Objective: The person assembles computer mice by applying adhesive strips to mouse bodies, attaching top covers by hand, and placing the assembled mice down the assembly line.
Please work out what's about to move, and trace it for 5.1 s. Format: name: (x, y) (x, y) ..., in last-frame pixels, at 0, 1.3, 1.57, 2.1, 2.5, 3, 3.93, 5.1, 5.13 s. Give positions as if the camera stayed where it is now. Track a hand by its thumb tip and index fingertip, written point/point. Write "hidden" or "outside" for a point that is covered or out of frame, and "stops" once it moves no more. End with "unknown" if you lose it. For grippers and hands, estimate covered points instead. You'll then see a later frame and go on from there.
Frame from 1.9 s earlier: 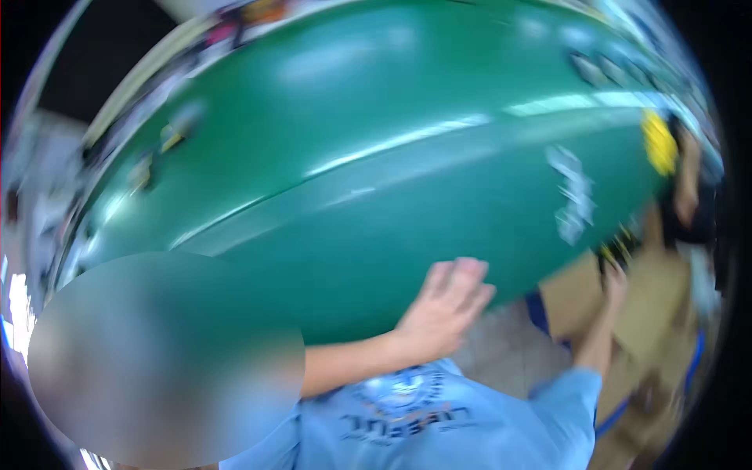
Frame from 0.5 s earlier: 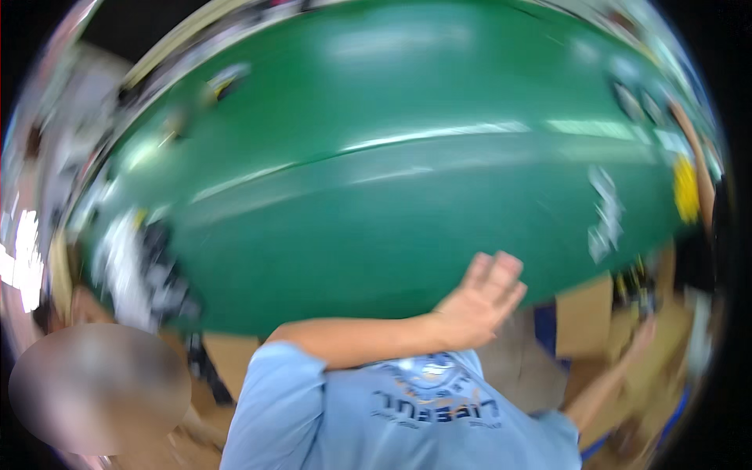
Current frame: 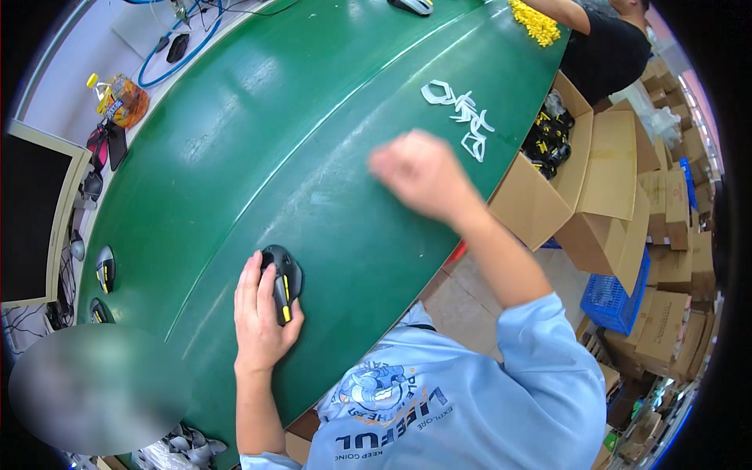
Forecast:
black and gray mouse with yellow buttons: (282, 280) (255, 295) (252, 290) (276, 278) (274, 279) (286, 266) (269, 285) stops
left hand: (295, 299)/(276, 261) (283, 300)/(272, 296) (285, 294)/(270, 285) (312, 288)/(273, 259) (315, 284)/(279, 249) (314, 280)/(288, 248) (159, 368)/(144, 378) (187, 390)/(173, 391) (192, 390)/(179, 390)
right hand: (381, 158)/(381, 154) (288, 284)/(292, 271) (281, 297)/(290, 286) (306, 265)/(306, 255) (303, 262)/(298, 250) (342, 281)/(299, 257) (371, 235)/(339, 204) (349, 267)/(330, 258) (347, 269)/(328, 261)

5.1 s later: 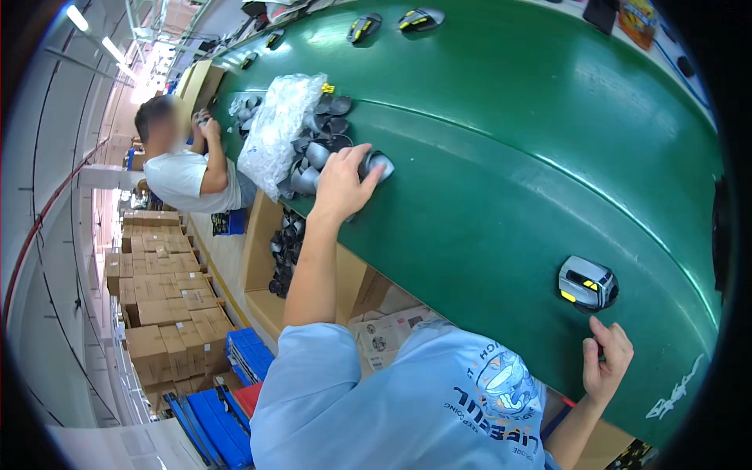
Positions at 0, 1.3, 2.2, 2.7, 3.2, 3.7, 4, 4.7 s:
black and gray mouse with yellow buttons: (587, 283) (579, 268) (576, 268) (581, 290) (586, 285) (573, 259) (555, 250) (525, 72)
gray mouse top cover: (377, 167) (585, 229) (587, 260) (590, 306) (600, 308) (583, 271) (548, 251) (517, 61)
left hand: (379, 164)/(368, 146) (567, 288)/(598, 248) (568, 293)/(597, 248) (567, 306)/(596, 262) (572, 301)/(601, 262) (579, 278)/(591, 214) (568, 267)/(581, 206) (580, 245)/(600, 216)
right hand: (585, 338)/(593, 320) (588, 295)/(610, 248) (582, 302)/(605, 260) (605, 296)/(637, 236) (657, 262)/(665, 225) (594, 266)/(604, 234) (606, 249)/(592, 237) unknown

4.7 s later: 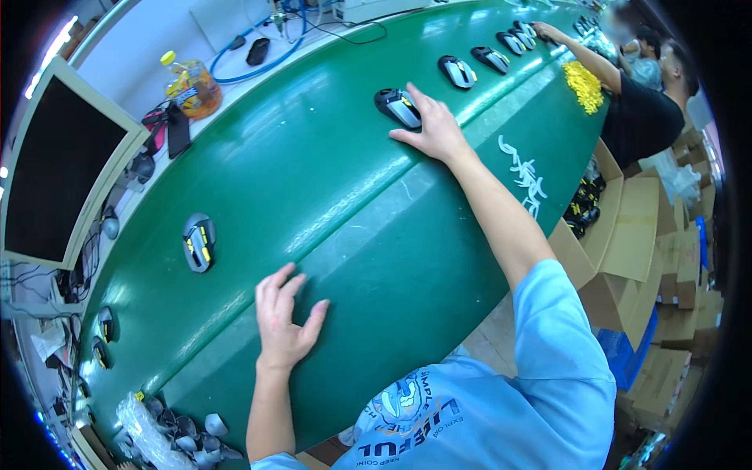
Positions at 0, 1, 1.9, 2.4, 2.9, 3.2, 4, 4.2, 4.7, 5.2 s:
black and gray mouse with yellow buttons: (399, 108) (330, 304) (330, 304) (338, 301) (322, 304) (349, 280) (354, 256) (334, 291) stops
gray mouse top cover: hidden hidden hidden hidden hidden (238, 454) (238, 454) (238, 454) (243, 446) (349, 296)
translucent white strip: (506, 146) (506, 133) (490, 147) (443, 213) (323, 286) hidden hidden hidden hidden hidden
left hand: (322, 303)/(302, 277) (341, 328)/(305, 292) (338, 324)/(306, 289) (345, 318)/(316, 285) (336, 318)/(343, 296) (366, 296)/(358, 277) (370, 271)/(358, 249) (342, 340)/(304, 328) (246, 437)/(242, 439) (372, 332)/(310, 295)
right hand: (393, 131)/(409, 89) (501, 137)/(508, 135) (491, 148)/(493, 148) (448, 206)/(444, 204) (351, 280)/(335, 275) (375, 254)/(353, 240) (377, 222)/(352, 216) (375, 213)/(352, 192) (401, 157)/(385, 146) (375, 276)/(356, 264)

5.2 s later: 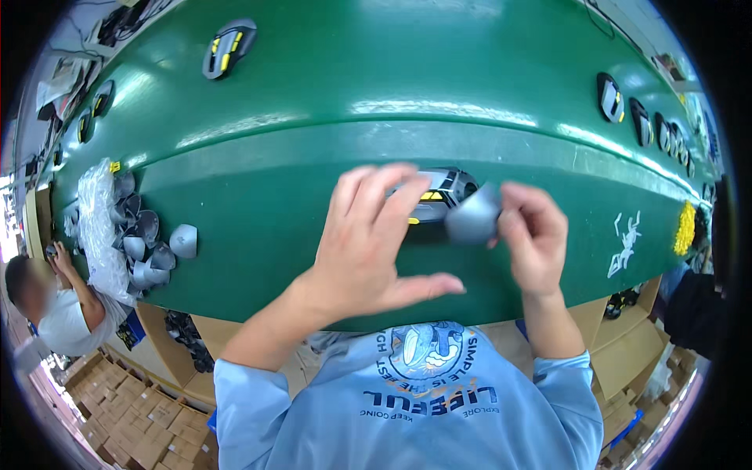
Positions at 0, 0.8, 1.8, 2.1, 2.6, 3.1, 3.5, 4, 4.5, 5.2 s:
black and gray mouse with yellow buttons: (439, 196) (447, 202) (403, 211) (408, 199) (396, 198) (448, 212) (444, 217) (422, 188) (317, 18) (317, 18)
black and gray mouse with yellow buttons: (610, 96) (610, 96) (610, 96) (610, 96) (610, 96) (610, 96) (610, 96) (610, 96) (538, 60) (478, 218)
gray mouse top cover: (474, 216) (473, 199) (424, 202) (429, 194) (416, 191) (471, 206) (469, 209) (441, 177) (338, 7) (338, 7)
translucent white strip: hidden hidden (621, 224) (621, 224) (621, 224) (621, 224) (621, 224) (621, 224) (621, 224) (517, 200)
left hand: (452, 270)/(430, 180) (429, 234)/(442, 168) (392, 222)/(396, 164) (391, 213)/(399, 156) (387, 213)/(392, 156) (431, 230)/(447, 185) (435, 235)/(441, 182) (418, 209)/(413, 154) (564, 90)/(526, 38) (462, 242)/(497, 189)
right hand: (498, 215)/(492, 187) (465, 227)/(467, 171) (422, 234)/(421, 183) (426, 229)/(431, 175) (422, 228)/(418, 174) (487, 180)/(470, 142) (561, 121)/(569, 50) (534, 184)/(537, 98) (572, 221)/(575, 215) (515, 217)/(520, 209)

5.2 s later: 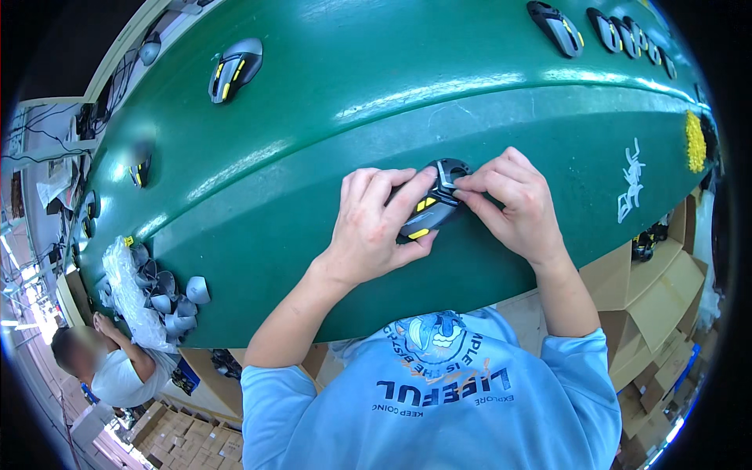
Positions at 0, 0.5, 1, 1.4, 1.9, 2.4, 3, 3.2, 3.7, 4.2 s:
black and gray mouse with yellow buttons: (430, 202) (440, 200) (444, 192) (393, 219) (428, 199) (428, 199) (418, 209) stops
gray mouse top cover: (197, 289) (197, 289) (197, 289) (205, 278) (351, 237) (409, 263) (446, 195) (443, 202) stops
left hand: (420, 230)/(429, 170) (428, 224)/(446, 177) (311, 232)/(245, 209) (206, 283)/(197, 271) (324, 216)/(317, 169) (424, 269)/(422, 248) (414, 238)/(403, 176) (405, 239)/(405, 177) (408, 237)/(406, 175) (414, 237)/(407, 179)
right hand: (464, 192)/(464, 182) (478, 245)/(463, 204) (523, 203)/(517, 149) (391, 270)/(373, 241) (385, 256)/(364, 212) (433, 283)/(418, 245) (455, 219)/(434, 167) (452, 226)/(427, 184) (445, 225)/(430, 180) (444, 230)/(431, 181)

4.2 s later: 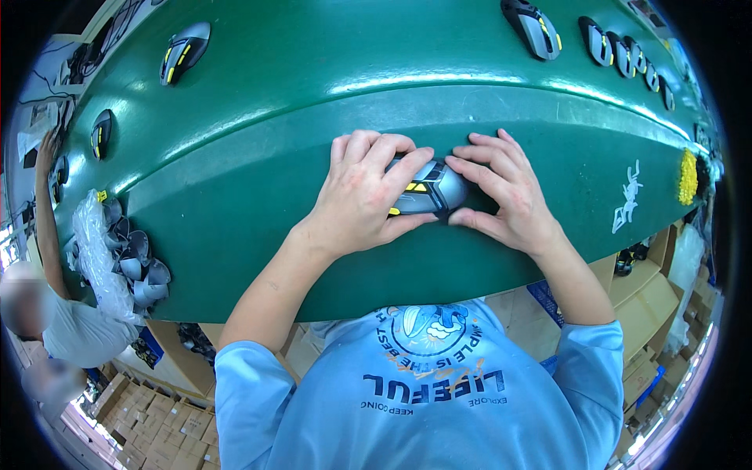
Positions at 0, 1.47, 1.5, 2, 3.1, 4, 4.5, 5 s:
black and gray mouse with yellow buttons: (425, 189) (286, 27) (244, 29) stops
black and gray mouse with yellow buttons: (532, 28) (532, 28) (532, 28) (511, 38) (399, 171) (408, 185) (400, 159) (396, 161)
gray mouse top cover: (451, 184) (297, 16) (294, 16) (260, 16) stops
translucent white strip: hidden hidden hidden (628, 191) (411, 162) (427, 155) (431, 157) (410, 150)
left hand: (423, 216)/(427, 155) (363, 33)/outside (378, 14)/outside (457, 53)/(482, 18) (407, 202)/(423, 167) (413, 209)/(415, 150) (404, 188)/(391, 132) (406, 188)/(403, 138)
right hand: (454, 213)/(449, 161) (524, 172)/(523, 144) (523, 177)/(523, 153) (629, 190)/(631, 186) (421, 153)/(414, 145) (433, 168)/(420, 149) (431, 162)/(438, 158) (421, 161)/(423, 149)

